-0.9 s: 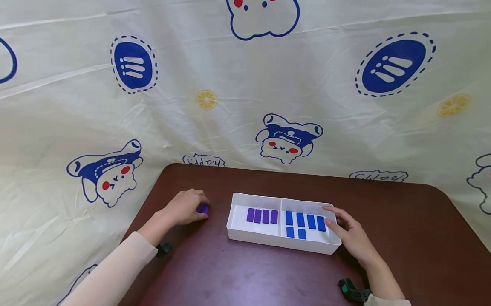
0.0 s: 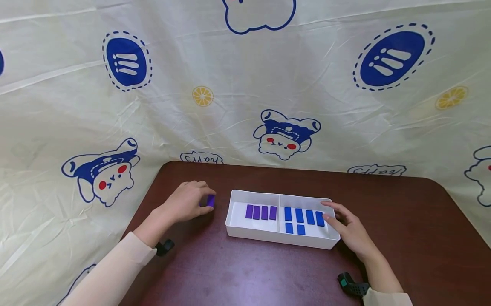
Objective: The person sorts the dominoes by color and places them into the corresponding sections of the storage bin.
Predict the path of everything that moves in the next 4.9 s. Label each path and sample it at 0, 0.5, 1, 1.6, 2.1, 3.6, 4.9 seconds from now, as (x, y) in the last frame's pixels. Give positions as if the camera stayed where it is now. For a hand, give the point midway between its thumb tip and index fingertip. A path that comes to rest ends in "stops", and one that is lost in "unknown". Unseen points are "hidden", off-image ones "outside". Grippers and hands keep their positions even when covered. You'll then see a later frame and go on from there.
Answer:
purple domino: (211, 201) (217, 198) (227, 198) (238, 202) (239, 204) (243, 208) (242, 209)
left hand: (224, 201) (230, 198) (240, 198) (250, 202) (251, 204) stops

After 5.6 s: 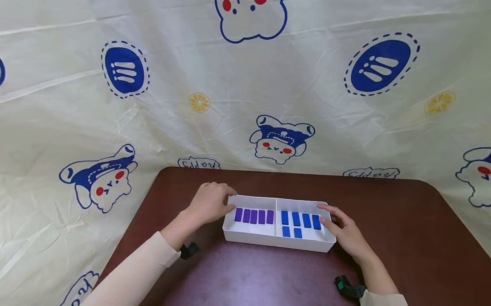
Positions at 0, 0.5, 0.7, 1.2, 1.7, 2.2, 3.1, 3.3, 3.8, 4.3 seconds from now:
purple domino: (193, 216) (193, 216) (193, 216) (193, 216) (193, 214) (197, 212) (218, 204) (230, 206) (258, 217) (265, 224)
left hand: (244, 199) (231, 193) (225, 195) (209, 209) (207, 214) (209, 213) (230, 204) (243, 206) (267, 219) (274, 226)

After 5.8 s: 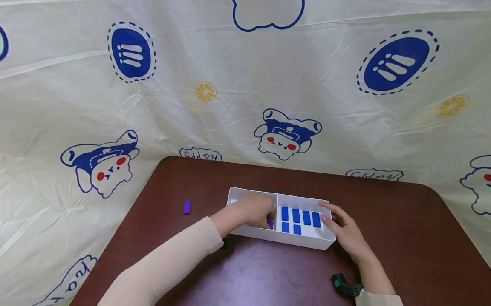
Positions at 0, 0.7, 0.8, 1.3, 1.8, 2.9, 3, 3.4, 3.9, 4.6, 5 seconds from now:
purple domino: (187, 207) (187, 207) (187, 207) (187, 207) (189, 208) (208, 202) (210, 201) (220, 201) (229, 201) (245, 203) (251, 207)
left hand: (279, 225) (263, 201) (256, 196) (217, 195) (200, 209) (220, 203) (222, 202) (231, 203) (240, 202) (255, 203) (261, 207)

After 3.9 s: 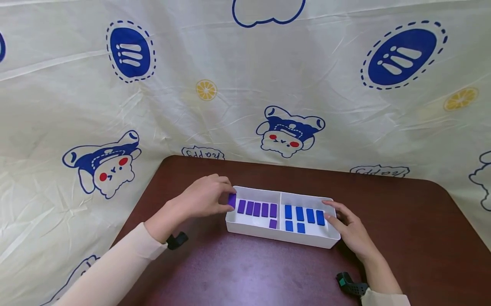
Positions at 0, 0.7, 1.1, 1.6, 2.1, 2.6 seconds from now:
purple domino: (232, 201) (248, 202) (254, 205) (259, 210) (262, 218) (264, 221)
left hand: (243, 201) (258, 202) (265, 206) (269, 212) (274, 218) (275, 222)

